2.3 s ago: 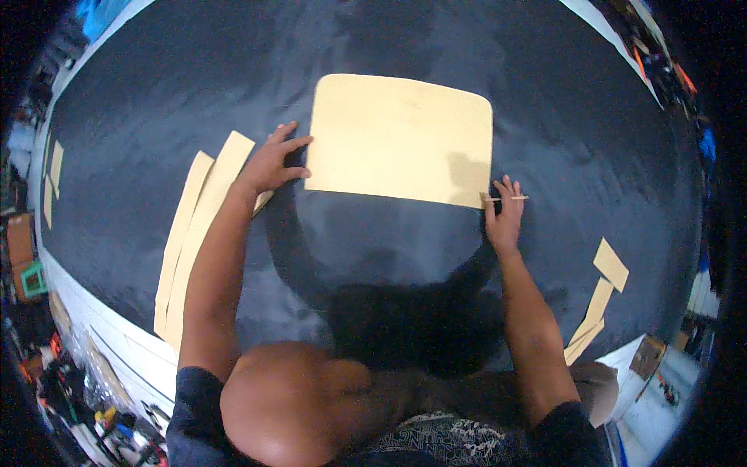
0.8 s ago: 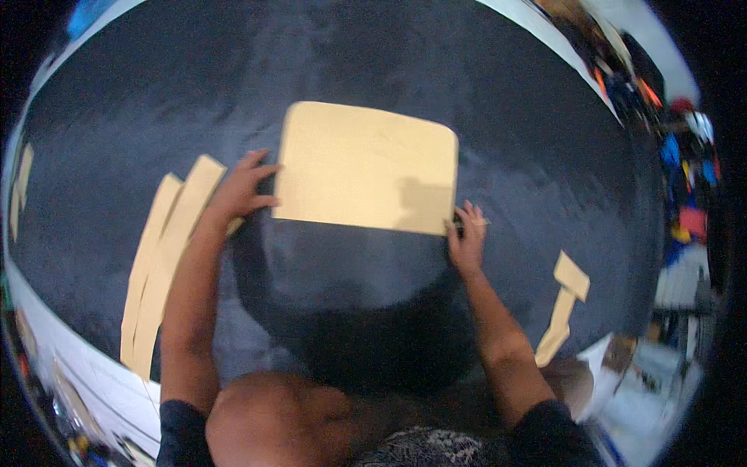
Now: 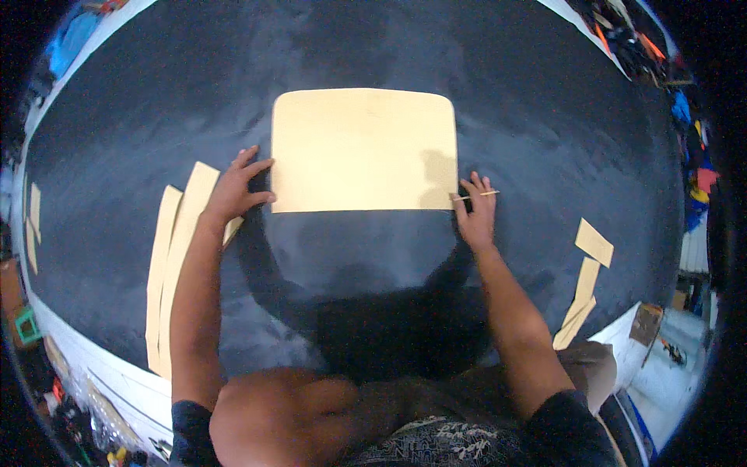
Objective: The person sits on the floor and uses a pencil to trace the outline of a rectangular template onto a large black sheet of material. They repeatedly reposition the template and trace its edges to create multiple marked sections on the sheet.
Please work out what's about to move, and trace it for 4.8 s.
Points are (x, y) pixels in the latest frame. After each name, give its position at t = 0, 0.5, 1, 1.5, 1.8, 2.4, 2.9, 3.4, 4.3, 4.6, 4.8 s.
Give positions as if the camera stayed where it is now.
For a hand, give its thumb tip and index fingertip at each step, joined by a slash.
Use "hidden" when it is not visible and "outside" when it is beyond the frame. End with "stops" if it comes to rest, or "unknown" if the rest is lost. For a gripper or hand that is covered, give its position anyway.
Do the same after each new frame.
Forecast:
thin yellow pencil: (477, 195) (480, 194) (477, 197) (469, 186) (468, 188) (463, 162) (291, 210) (293, 212) (412, 209) (399, 210) (451, 209)
left hand: (270, 201)/(270, 161) (278, 201)/(276, 159) (278, 202)/(276, 160) (266, 199)/(287, 154) (281, 196)/(288, 154) (297, 197)/(311, 148) (299, 193)/(318, 145) (299, 193)/(317, 147) (327, 192)/(310, 145) (340, 196)/(312, 146) (338, 198)/(307, 144)
right hand: (454, 197)/(463, 181) (459, 197)/(466, 181) (458, 197)/(465, 182) (451, 196)/(453, 179) (448, 197)/(449, 181) (464, 154)/(449, 152) (290, 215)/(288, 209) (293, 217)/(291, 210) (403, 211)/(404, 207) (395, 211)/(395, 208) (441, 211)/(444, 206)

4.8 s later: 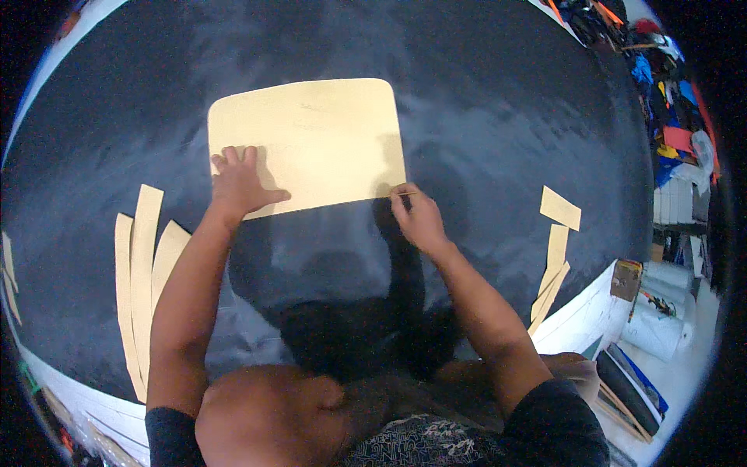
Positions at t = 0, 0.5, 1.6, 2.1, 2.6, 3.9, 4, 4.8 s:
tan rounded rectangular template: (307, 146) (310, 148) (303, 142) (295, 148) (293, 148) (292, 151) (293, 149) (294, 145)
thin yellow pencil: (403, 194) (423, 192) (347, 172) (224, 208) (229, 215) (219, 137) (221, 135) (238, 94)
left hand: (285, 199)/(248, 148) (281, 197)/(248, 149) (290, 195)/(253, 152) (284, 183)/(264, 156) (287, 184)/(267, 157) (299, 195)/(265, 154) (301, 198)/(267, 157) (296, 194)/(265, 150)
right hand: (392, 197)/(396, 192) (417, 194)/(421, 189) (346, 178)/(346, 169) (224, 211)/(222, 204) (229, 218)/(228, 214) (218, 132)/(222, 129) (220, 128)/(223, 124) (235, 92)/(239, 89)

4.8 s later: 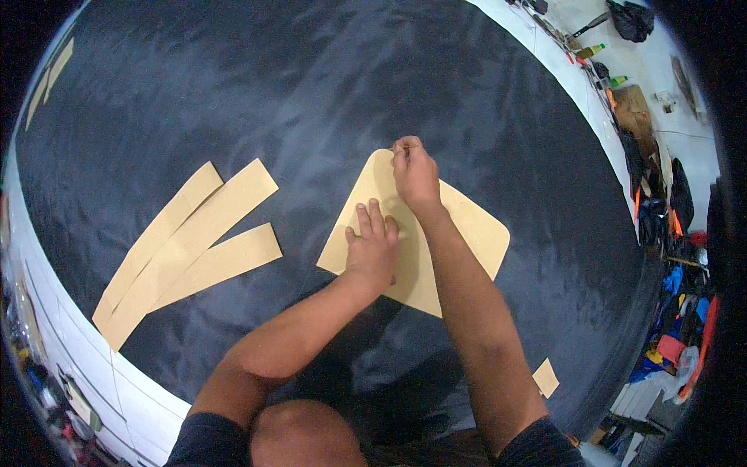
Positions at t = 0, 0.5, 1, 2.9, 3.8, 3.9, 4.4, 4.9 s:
thin yellow pencil: (398, 149) (448, 182) (453, 188) (459, 277) (517, 289) (516, 273) (494, 218) (503, 227)
left hand: (386, 273)/(386, 218) (388, 281)/(398, 216) (383, 281)/(398, 215) (376, 276)/(384, 207) (468, 274)/(487, 247) (467, 274)/(487, 247) (467, 276)/(489, 248) (466, 275)/(488, 239)
right hand: (399, 148)/(401, 145) (444, 180)/(445, 177) (451, 185)/(452, 182) (454, 281)/(465, 264) (513, 287)/(506, 288) (526, 263)/(516, 265) (500, 220)/(495, 214) (507, 230)/(501, 224)

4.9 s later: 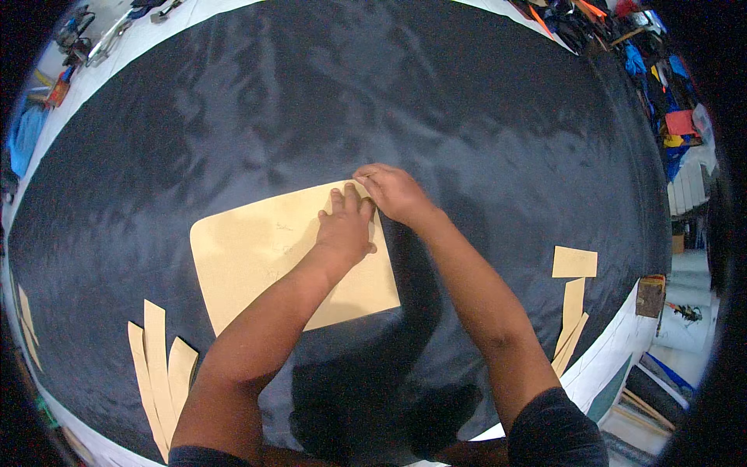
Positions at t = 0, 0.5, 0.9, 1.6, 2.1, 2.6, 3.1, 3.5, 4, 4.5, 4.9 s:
tan rounded rectangular template: (294, 262) (294, 261) (292, 261) (296, 259) (300, 258) (298, 258) (293, 258) (284, 249) (275, 149) stops
thin yellow pencil: (362, 177) (373, 191) (380, 237) (390, 277) (396, 295) (386, 263) (410, 236) (376, 297) (545, 223) (561, 277) (405, 166)
left hand: (369, 250)/(363, 199) (367, 250)/(363, 195) (367, 251)/(361, 194) (367, 262)/(360, 190) (368, 269)/(360, 190) (363, 269)/(357, 190) (365, 266)/(356, 202) (300, 313)/(283, 280) (289, 200)/(271, 170) (291, 203)/(272, 174) (283, 214)/(265, 185)
right hand: (364, 178)/(360, 175) (380, 195)/(373, 186) (386, 239)/(382, 233) (399, 288)/(392, 279) (403, 302)/(397, 294) (390, 271)/(388, 263) (412, 237)/(407, 227) (368, 319)/(368, 308) (542, 252)/(540, 236) (553, 300)/(553, 282) (405, 196)/(399, 182)

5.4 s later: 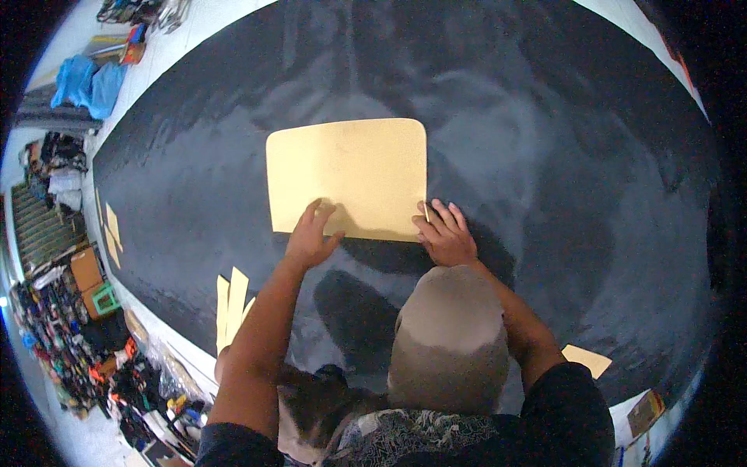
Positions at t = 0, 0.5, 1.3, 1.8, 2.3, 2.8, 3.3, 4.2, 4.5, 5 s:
thin yellow pencil: (427, 214) (439, 210) (448, 202) (446, 205) (456, 210) (455, 210) (456, 210) (462, 207) stops
left hand: (338, 232)/(329, 206) (255, 220)/(251, 205) (287, 208)/(281, 175) (285, 204)/(281, 174) unknown
right hand: (420, 236)/(418, 218) (430, 235)/(428, 218) (438, 228)/(437, 209) (437, 229)/(436, 207) (438, 228)/(442, 206) (439, 226)/(441, 206) (438, 226)/(441, 206) (446, 225)/(448, 206) stops

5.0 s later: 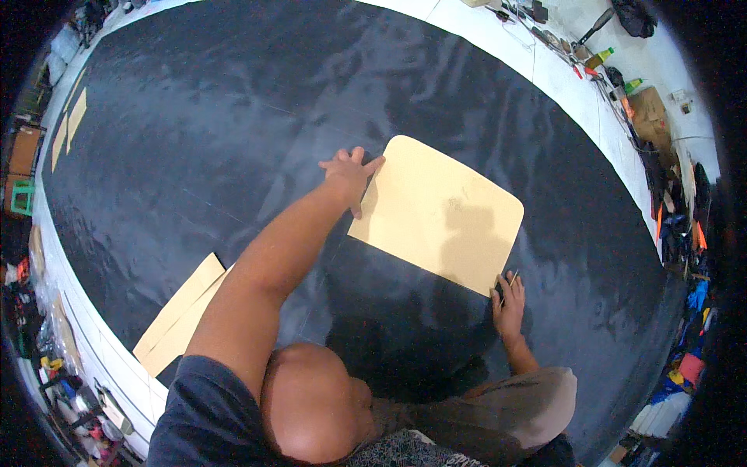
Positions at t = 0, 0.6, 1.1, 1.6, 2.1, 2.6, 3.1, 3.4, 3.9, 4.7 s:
left hand: (355, 217)/(383, 158) (344, 211)/(378, 154) (338, 209)/(373, 153) (343, 211)/(376, 155) (353, 215)/(384, 159) (353, 215)/(383, 160) (353, 214)/(381, 160) (351, 213)/(381, 160) (344, 212)/(389, 159) (356, 215)/(394, 178)

